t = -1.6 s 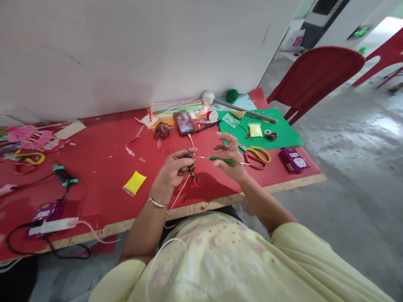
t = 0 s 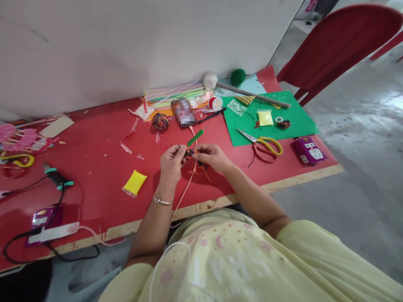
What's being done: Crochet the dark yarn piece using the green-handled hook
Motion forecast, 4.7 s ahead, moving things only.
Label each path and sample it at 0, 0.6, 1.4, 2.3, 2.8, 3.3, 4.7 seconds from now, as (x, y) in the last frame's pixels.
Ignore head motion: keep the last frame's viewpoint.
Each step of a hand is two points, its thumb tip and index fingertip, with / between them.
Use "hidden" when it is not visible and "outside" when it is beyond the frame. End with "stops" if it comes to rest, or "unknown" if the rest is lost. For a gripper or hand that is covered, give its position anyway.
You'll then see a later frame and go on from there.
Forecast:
green-handled crochet hook: (195, 138) (195, 137) (197, 138) (200, 139) (209, 147) (216, 154) (219, 136)
dark crocheted yarn piece: (192, 156) (193, 158) (193, 158) (195, 158) (196, 159) (197, 158) (200, 166)
left hand: (187, 146)/(186, 150) (189, 146)/(187, 152) (190, 146)/(188, 152) (193, 147)/(190, 153) (194, 150)/(192, 155) (195, 149)/(192, 137) (204, 163)/(204, 142)
right hand: (192, 156)/(193, 154) (194, 153)/(195, 156) (194, 153)/(196, 155) (194, 153)/(196, 155) (197, 151)/(196, 148) (208, 145)/(201, 156) (207, 141)/(212, 152)

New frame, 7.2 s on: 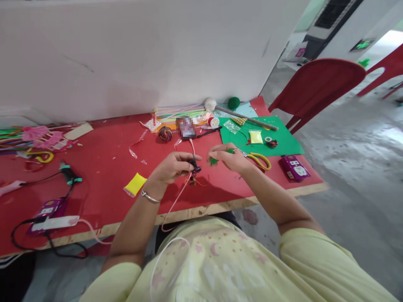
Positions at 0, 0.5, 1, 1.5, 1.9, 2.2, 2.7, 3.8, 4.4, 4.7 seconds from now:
green-handled crochet hook: (223, 154) (213, 162) (210, 169) (217, 169) (221, 168) (215, 163) (216, 166) (215, 160) stops
dark crocheted yarn piece: (195, 169) (198, 163) (194, 162) (191, 168) (189, 170) (195, 161) (192, 168) (199, 161) (199, 165) (199, 165)
left hand: (195, 169)/(202, 159) (200, 159)/(197, 146) (199, 163)/(198, 149) (195, 166)/(197, 153) (193, 167)/(196, 156) (202, 161)/(199, 146) (195, 166)/(199, 156) (205, 159)/(204, 150) (203, 162)/(200, 148) (203, 163)/(199, 149)
right hand: (208, 154)/(209, 164) (209, 153)/(202, 164) (206, 170)/(200, 166) (209, 174)/(206, 166) (213, 171)/(209, 168) (213, 154)/(204, 152) (209, 167)/(204, 164) (214, 153)/(202, 154) (215, 153)/(203, 159) (215, 150)/(203, 154)

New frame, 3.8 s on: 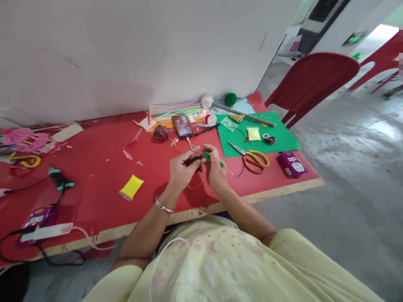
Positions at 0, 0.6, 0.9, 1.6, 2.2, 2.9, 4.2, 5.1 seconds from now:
dark crocheted yarn piece: (196, 162) (197, 166) (197, 166) (197, 165) (198, 164) (194, 167) (197, 162) (197, 171)
left hand: (203, 160)/(201, 150) (202, 163)/(197, 149) (202, 164)/(196, 149) (200, 169)/(198, 153) (194, 165)/(193, 152) (193, 169)/(196, 154) (194, 164)/(193, 151) (199, 166)/(201, 156)
right hand: (212, 153)/(200, 154) (213, 154)/(201, 159) (213, 150)/(201, 154) (207, 151)/(202, 160) (206, 148)/(203, 164) (205, 152)/(204, 165) (207, 160)/(204, 168) (213, 155)/(203, 169)

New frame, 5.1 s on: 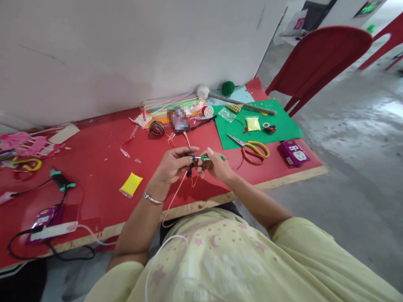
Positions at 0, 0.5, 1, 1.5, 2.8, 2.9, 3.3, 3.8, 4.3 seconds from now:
green-handled crochet hook: (213, 158) (211, 163) (209, 170) (214, 171) (222, 161) (217, 162) (212, 166) (216, 153) (217, 153)
right hand: (208, 148)/(200, 163) (204, 155)/(197, 163) (203, 177)/(195, 164) (207, 174)/(200, 167) (215, 157)/(205, 166) (213, 153)/(199, 158) (207, 162)/(200, 162) (209, 145)/(205, 157) (207, 148)/(204, 160)

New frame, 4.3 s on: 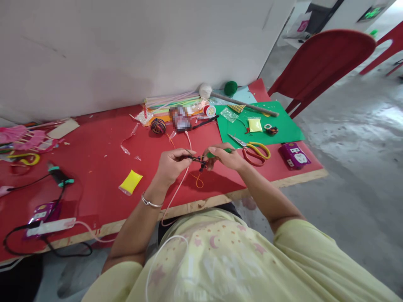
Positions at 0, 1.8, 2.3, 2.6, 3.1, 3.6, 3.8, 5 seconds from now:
green-handled crochet hook: (219, 153) (215, 162) (214, 158) (211, 162) (217, 164) (217, 162) (215, 162) (220, 168)
left hand: (193, 159)/(196, 153) (199, 157)/(198, 147) (198, 155)/(195, 142) (199, 152)/(193, 139) (195, 161)/(194, 145) (194, 154)/(192, 141) (195, 154)/(194, 141) (193, 163)/(197, 151)
right hand: (210, 148)/(205, 159) (212, 152)/(198, 159) (212, 145)/(199, 144) (211, 154)/(197, 156) (215, 164)/(201, 161) (221, 155)/(200, 160) (217, 157)/(197, 158) (213, 172)/(204, 166)

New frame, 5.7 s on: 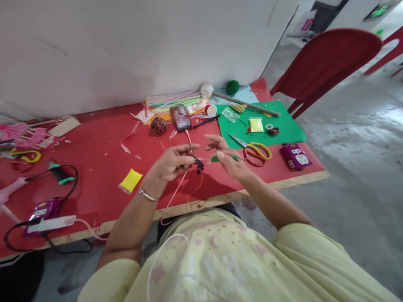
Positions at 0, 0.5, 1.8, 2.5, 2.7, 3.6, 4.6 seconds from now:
green-handled crochet hook: (224, 159) (216, 163) (224, 167) (215, 163) (218, 159) (213, 166) (221, 154)
dark crocheted yarn piece: (198, 164) (196, 158) (191, 168) (195, 157) (196, 164) (196, 153) (196, 172)
left hand: (197, 161)/(200, 147) (199, 156)/(199, 144) (195, 162)/(199, 147) (200, 154)/(197, 140) (197, 160)/(200, 148) (198, 155)/(197, 143) (197, 169)/(201, 163)
right hand: (217, 155)/(206, 158) (217, 156)/(200, 156) (216, 171)/(208, 163) (211, 158)/(202, 157) (214, 153)/(201, 159) (202, 163)/(199, 158) (209, 156)/(209, 165)

